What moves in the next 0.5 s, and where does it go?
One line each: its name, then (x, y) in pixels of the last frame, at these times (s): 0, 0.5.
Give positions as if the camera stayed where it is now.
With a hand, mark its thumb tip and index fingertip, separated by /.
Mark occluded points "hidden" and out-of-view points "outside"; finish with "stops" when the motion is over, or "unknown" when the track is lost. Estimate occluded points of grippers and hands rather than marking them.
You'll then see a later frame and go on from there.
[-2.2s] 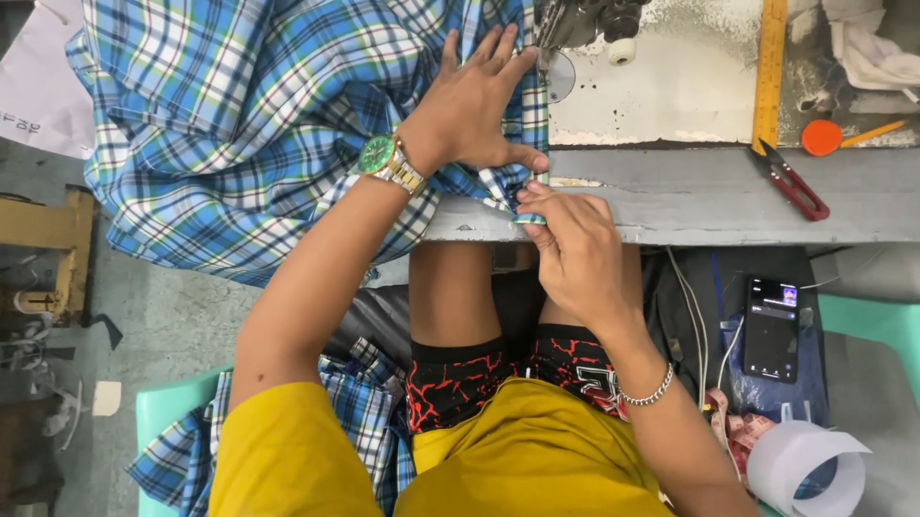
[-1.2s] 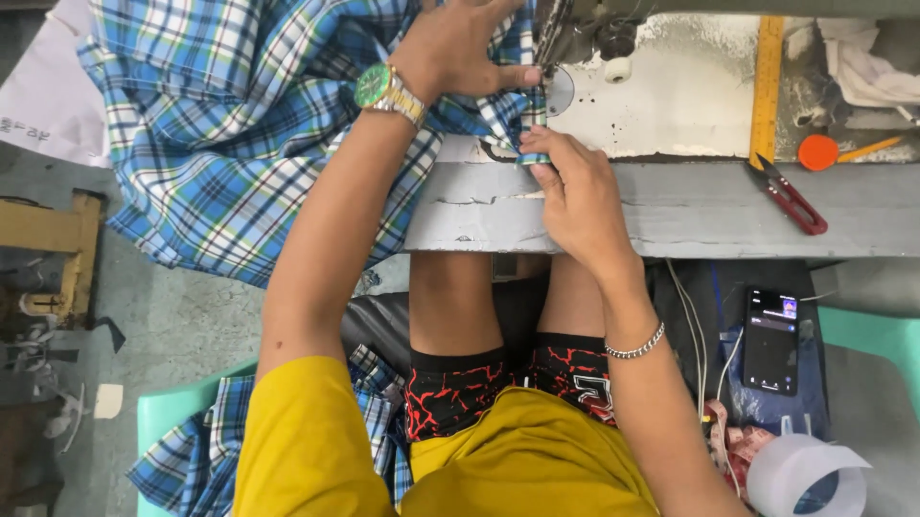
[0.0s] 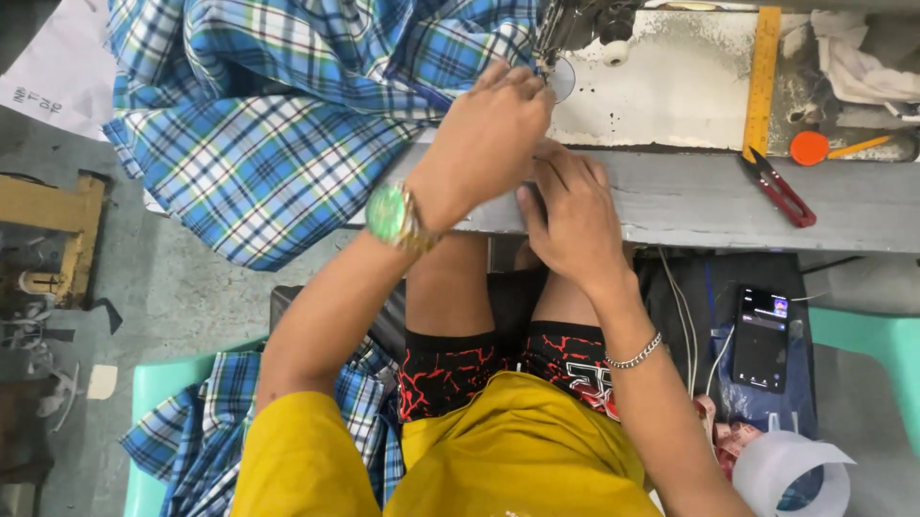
left hand: (517, 120)/(525, 97) (531, 140)/(533, 85)

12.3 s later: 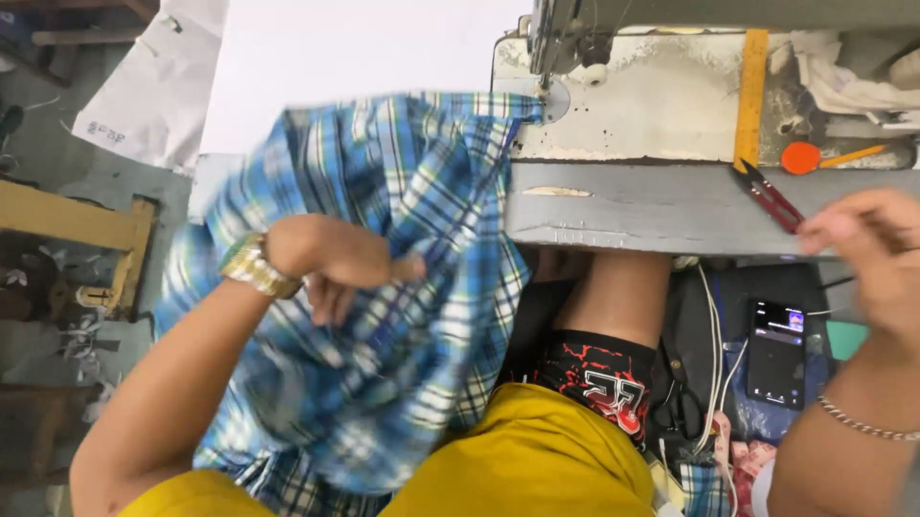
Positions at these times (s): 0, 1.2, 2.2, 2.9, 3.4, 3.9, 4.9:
blue plaid garment with zipper: (367, 280) (376, 278) (388, 277) (386, 271) (385, 267) (410, 243) (401, 247)
red thread snips: (773, 200) (773, 200) (775, 177) (576, 138) (563, 134) (611, 138) (654, 132)
left hand: (432, 233)/(365, 264) (536, 110)/(520, 127) (532, 120)/(531, 111) (525, 113)/(522, 118) (523, 111)/(520, 118) (527, 112)/(523, 113) (525, 111)/(526, 112)
right hand: (808, 223)/(798, 228) (576, 172)/(573, 169) (790, 176)/(784, 181) (574, 137)/(580, 143) (568, 134)/(575, 147) (595, 148)/(616, 122) (815, 339)/(801, 321)

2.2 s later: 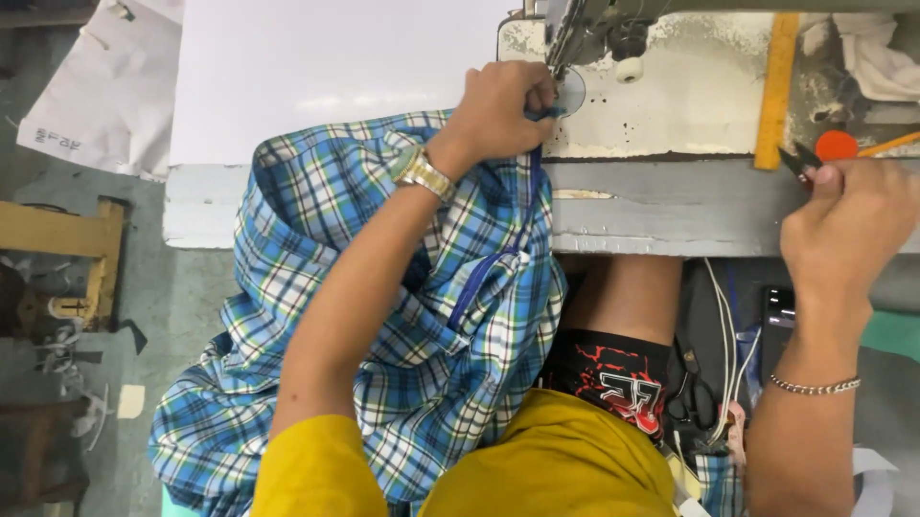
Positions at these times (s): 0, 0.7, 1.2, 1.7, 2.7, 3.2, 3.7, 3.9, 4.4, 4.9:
blue plaid garment with zipper: (395, 294) (393, 288) (392, 285) (419, 259) (410, 264) (408, 263) (404, 272) (406, 270) stops
red thread snips: (809, 174) (593, 136) (579, 131) (635, 137) (683, 130) stops
right hand: (824, 172)/(817, 177) (592, 133)/(598, 140) (585, 132)/(593, 145) (618, 148)/(643, 120) (827, 325)/(813, 308) (831, 323)/(818, 304) outside/(909, 223) outside (830, 321)/(815, 305) (880, 320)/(861, 304)

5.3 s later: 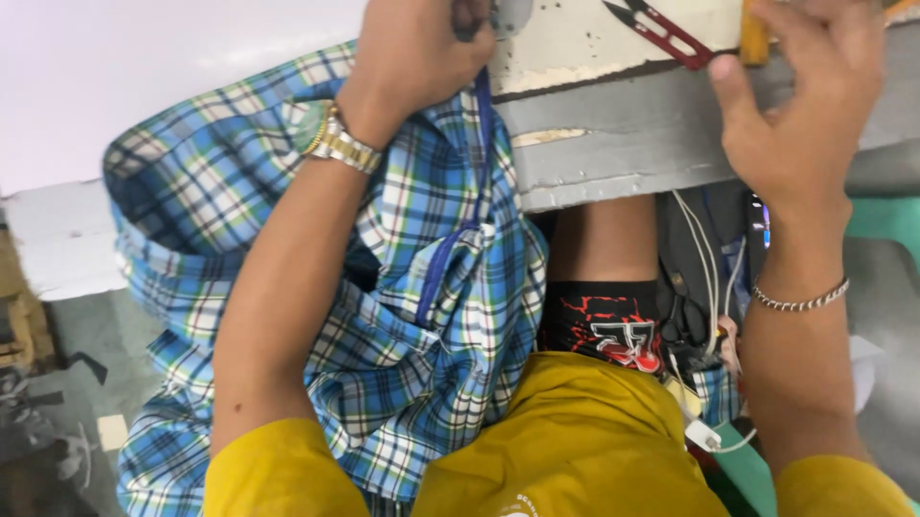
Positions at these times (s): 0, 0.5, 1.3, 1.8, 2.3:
red thread snips: (664, 33) (609, 28) (544, 59) (532, 54) (594, 75)
left hand: (474, 26)/(474, 29) (493, 34)/(478, 26) (480, 23)/(468, 36) (484, 34)/(478, 49) (488, 36)/(489, 44)
right hand: (733, 60)/(766, 15) (638, 26)/(628, 24) (528, 55)/(554, 82) (520, 50)/(550, 80) (569, 69)/(593, 79)

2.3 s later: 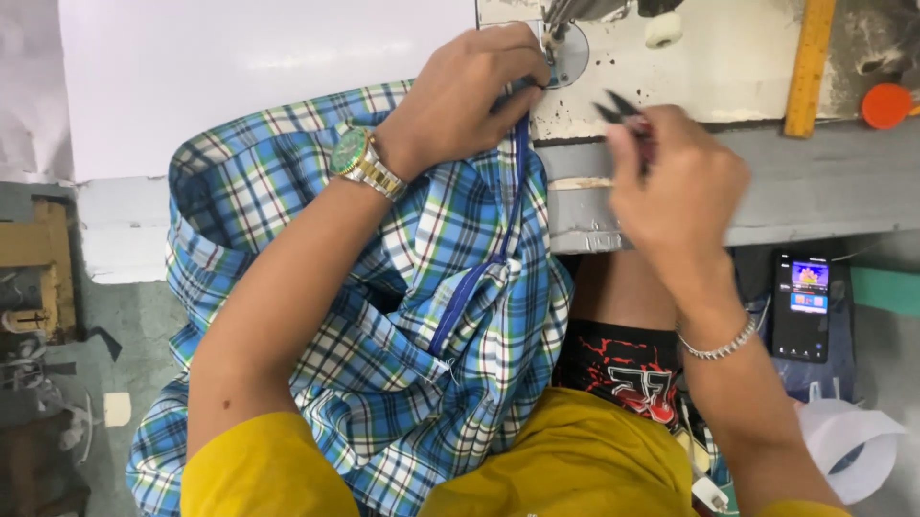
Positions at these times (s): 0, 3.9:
blue plaid garment with zipper: (381, 302) (406, 243)
red thread snips: (637, 129) (747, 117)
left hand: (540, 84)/(539, 91) (538, 63)/(553, 51)
right hand: (614, 121)/(635, 132) outside

